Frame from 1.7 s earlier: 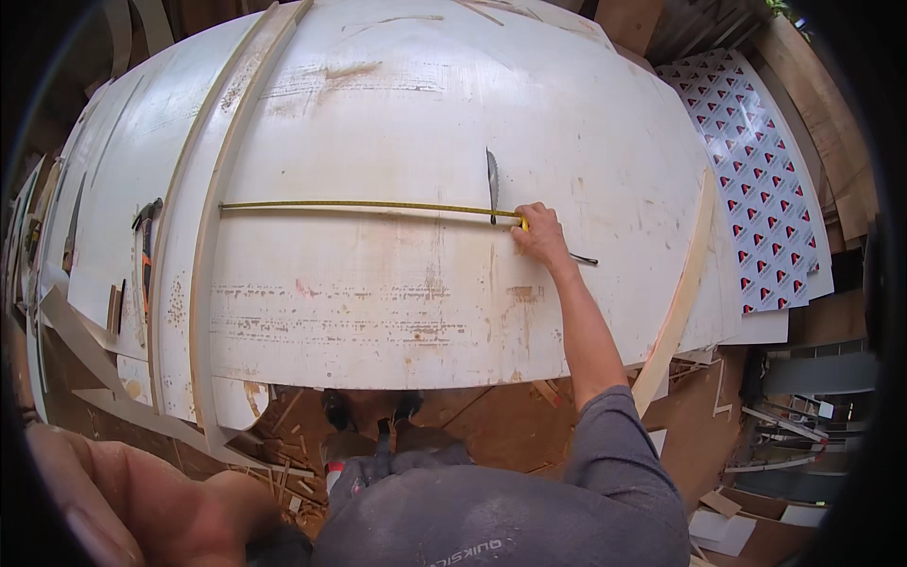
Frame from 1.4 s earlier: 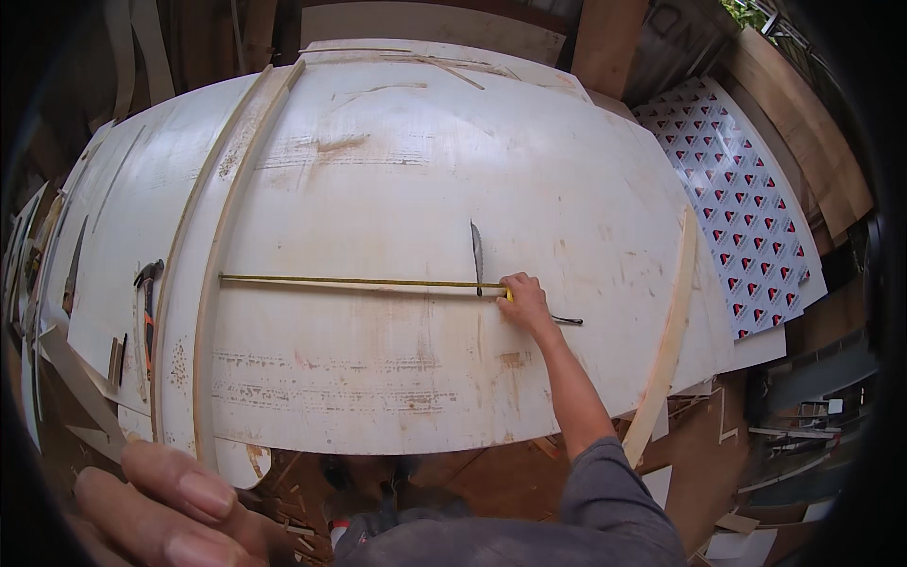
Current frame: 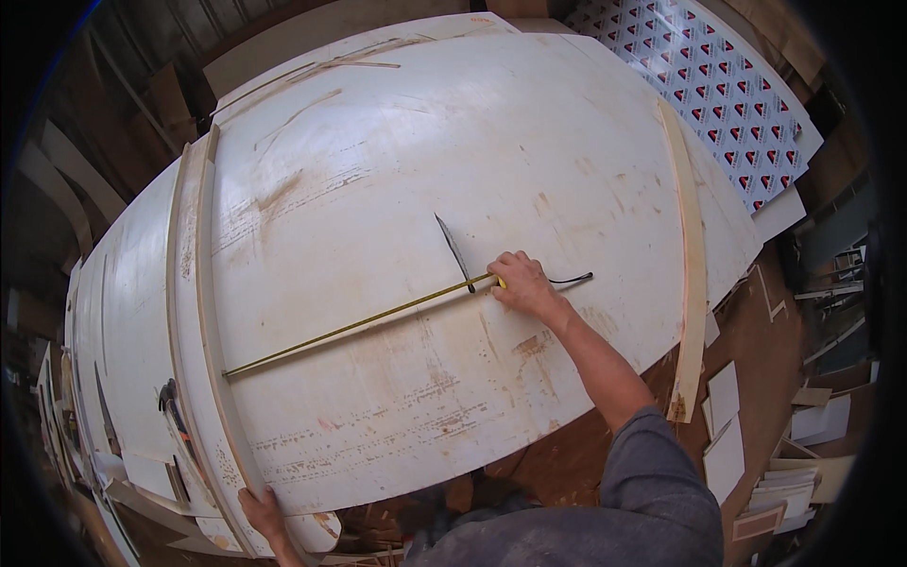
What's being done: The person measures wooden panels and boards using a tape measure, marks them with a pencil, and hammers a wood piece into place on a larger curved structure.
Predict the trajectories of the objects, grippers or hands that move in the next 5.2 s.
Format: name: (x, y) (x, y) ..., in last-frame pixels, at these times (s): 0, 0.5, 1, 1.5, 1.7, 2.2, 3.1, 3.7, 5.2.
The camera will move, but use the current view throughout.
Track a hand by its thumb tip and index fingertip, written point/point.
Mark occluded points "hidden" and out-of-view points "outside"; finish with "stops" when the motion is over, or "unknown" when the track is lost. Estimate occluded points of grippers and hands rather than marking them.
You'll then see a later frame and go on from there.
left hand: (267, 490)/(252, 492) (267, 490)/(251, 492) (266, 488)/(250, 491) (251, 468)/(233, 470) (254, 468)/(237, 471) (255, 468)/(231, 467) (252, 468)/(237, 470) (256, 469)/(233, 468) (258, 553)/(268, 552)

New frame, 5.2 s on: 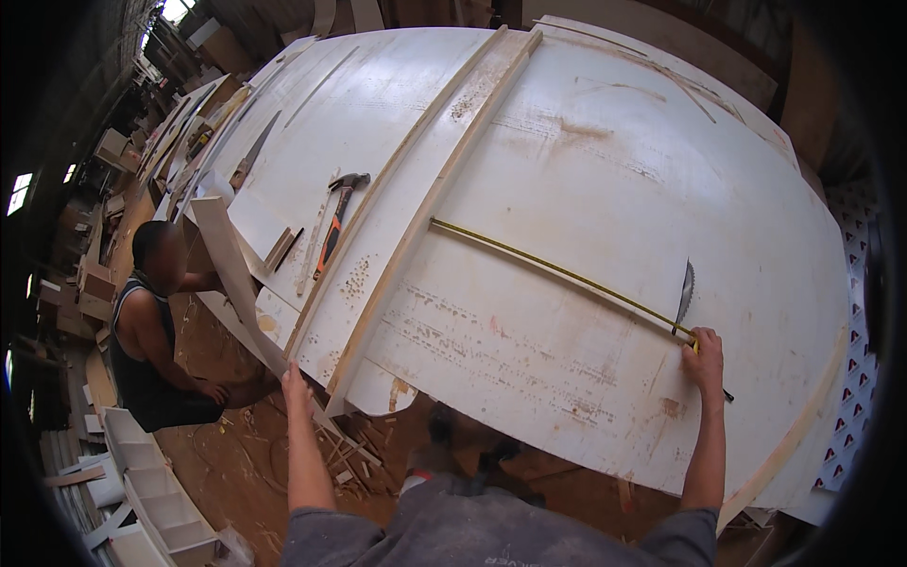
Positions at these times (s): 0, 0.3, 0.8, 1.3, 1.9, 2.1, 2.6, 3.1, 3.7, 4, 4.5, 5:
yellow tape measure: (694, 344) (696, 344) (687, 424) (491, 418) (547, 373) (545, 379) (524, 383) stops
black and orange claw hammer: (336, 223) (336, 223) (336, 223) (341, 210) (313, 220) (294, 260) (334, 343) (362, 294) (378, 313) (380, 316) (386, 308) (386, 286)
left hand: (289, 357)/(295, 363) (298, 347)/(311, 353) (300, 353)/(309, 364) (347, 241)/(339, 232) (322, 236)/(325, 223) (303, 281)/(309, 261) (325, 368)/(348, 347) (324, 360)/(344, 354) (318, 356)/(339, 341) (318, 357)/(338, 341) (311, 355)/(333, 337) (294, 360)/(305, 355)
right hand: (689, 349)/(694, 331) (692, 349)/(697, 332) (682, 407)/(683, 389) (494, 413)/(504, 400) (536, 377)/(569, 346) (534, 379)/(567, 352) (348, 353)/(358, 338) (359, 343)/(375, 320) (395, 349)/(412, 334) (399, 351)/(414, 337) (393, 351)/(410, 342) (395, 333)/(414, 317)

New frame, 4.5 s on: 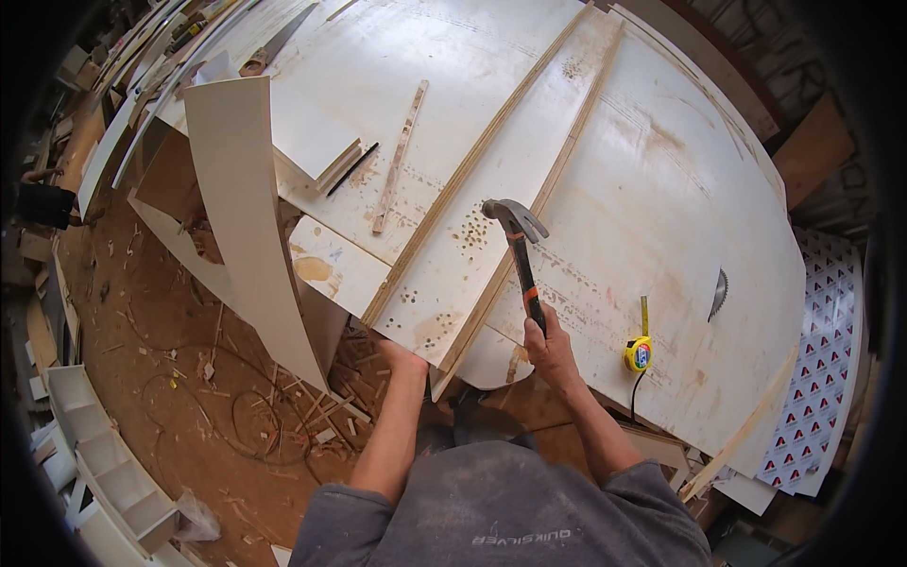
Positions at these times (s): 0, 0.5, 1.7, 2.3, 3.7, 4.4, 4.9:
yellow tape measure: (639, 354) (639, 354) (639, 354) (639, 354) (621, 360) (691, 400) (731, 355)
black and orange claw hammer: (523, 269) (540, 247) (590, 89) (503, 137) (423, 156) stops
left hand: (368, 315)/(393, 290) (346, 322)/(351, 313) (501, 274)/(497, 234) (510, 265)/(505, 226) (608, 332)/(627, 309) (634, 253)/(630, 252) (561, 181)/(559, 179)
right hand: (524, 318)/(526, 307) (547, 301)/(547, 281) (591, 113)/(595, 98) (504, 148)/(513, 137) (607, 376)/(628, 343) (671, 407)/(687, 375) (716, 367)/(720, 343)

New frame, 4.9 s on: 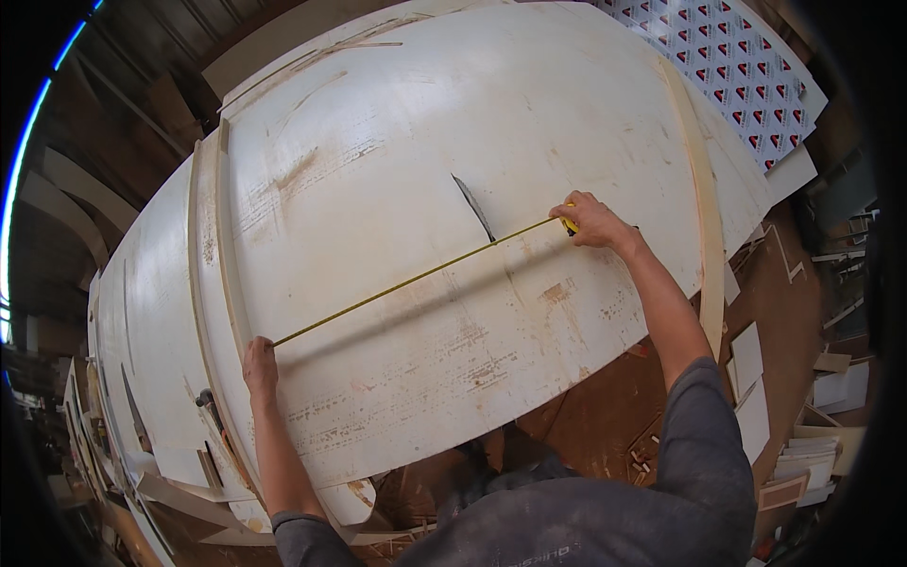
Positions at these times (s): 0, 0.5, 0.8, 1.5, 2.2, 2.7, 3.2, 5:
yellow tape measure: (568, 221) (553, 210) (554, 211) (553, 211) (552, 212) (552, 212) (549, 222) (239, 470)
left hand: (268, 344)/(267, 342) (265, 354)/(263, 349) (262, 350)/(260, 347) (262, 351)/(260, 350) (262, 351)/(259, 349) (262, 351)/(259, 350) (261, 351)/(258, 349) (221, 458)/(232, 454)
right hand: (581, 238)/(555, 215) (564, 223)/(541, 209) stops

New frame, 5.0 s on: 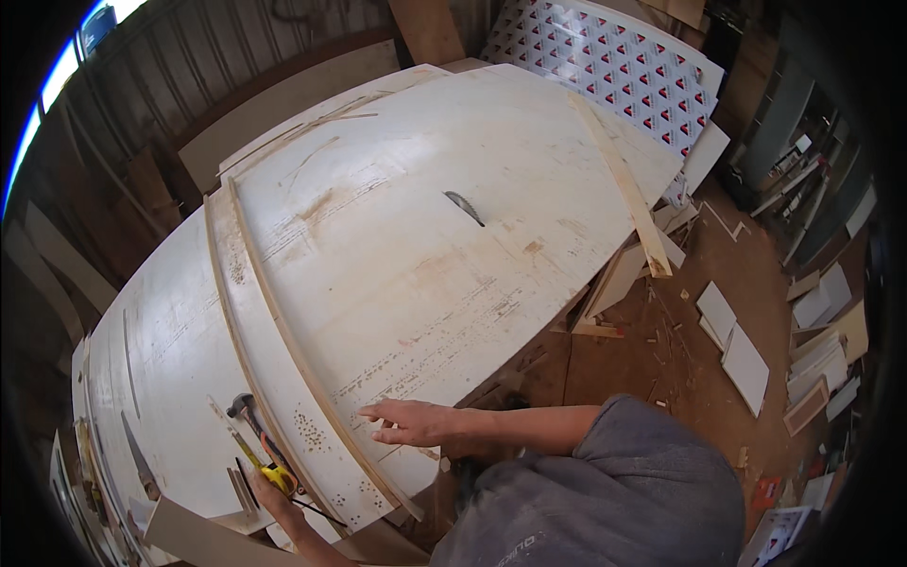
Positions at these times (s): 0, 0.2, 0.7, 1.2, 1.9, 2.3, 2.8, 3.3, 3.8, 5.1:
long pale wooden plank: (624, 177) (624, 177) (638, 183) (612, 173) (528, 207) (277, 345) (177, 438) (182, 443) stops
white rectangular wood panel: (206, 540) (206, 540) (206, 540) (206, 540) (206, 540) outside outside outside outside outside
left hand: (258, 466)/(270, 463) (251, 466)/(257, 469) (278, 473)/(259, 476) (437, 441)/(407, 439) (404, 474)/(379, 465) (249, 555)/(234, 547) (171, 487)/(157, 482) (184, 505)/(176, 513) outside unknown
right hand: (387, 425)/(375, 399) (544, 336)/(542, 325) (665, 277)/(682, 266) (642, 249)/(636, 257) (591, 324)/(582, 314) (367, 435)/(356, 430) (242, 501)/(247, 495) (354, 544)/(349, 531) outside (527, 561)/(520, 561)

